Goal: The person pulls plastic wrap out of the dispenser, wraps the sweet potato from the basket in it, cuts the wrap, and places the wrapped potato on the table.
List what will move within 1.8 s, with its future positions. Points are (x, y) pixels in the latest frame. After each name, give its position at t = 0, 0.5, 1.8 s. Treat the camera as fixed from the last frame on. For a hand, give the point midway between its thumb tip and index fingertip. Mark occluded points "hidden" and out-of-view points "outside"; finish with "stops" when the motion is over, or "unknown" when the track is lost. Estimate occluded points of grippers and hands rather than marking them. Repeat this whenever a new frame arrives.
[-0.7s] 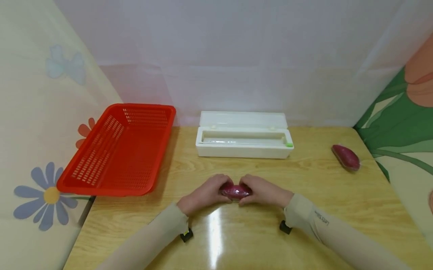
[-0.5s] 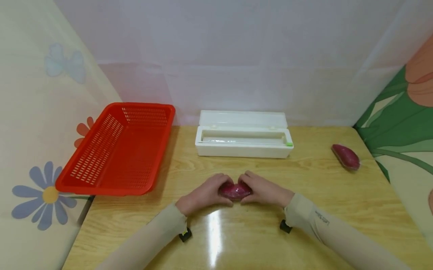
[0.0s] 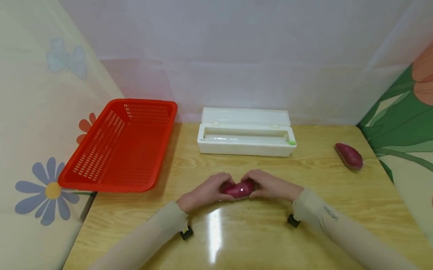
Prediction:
plastic-wrapped purple sweet potato: (239, 190) (238, 189) (297, 167)
left hand: (229, 193) (228, 193) (218, 189)
right hand: (237, 190) (241, 186) (286, 168)

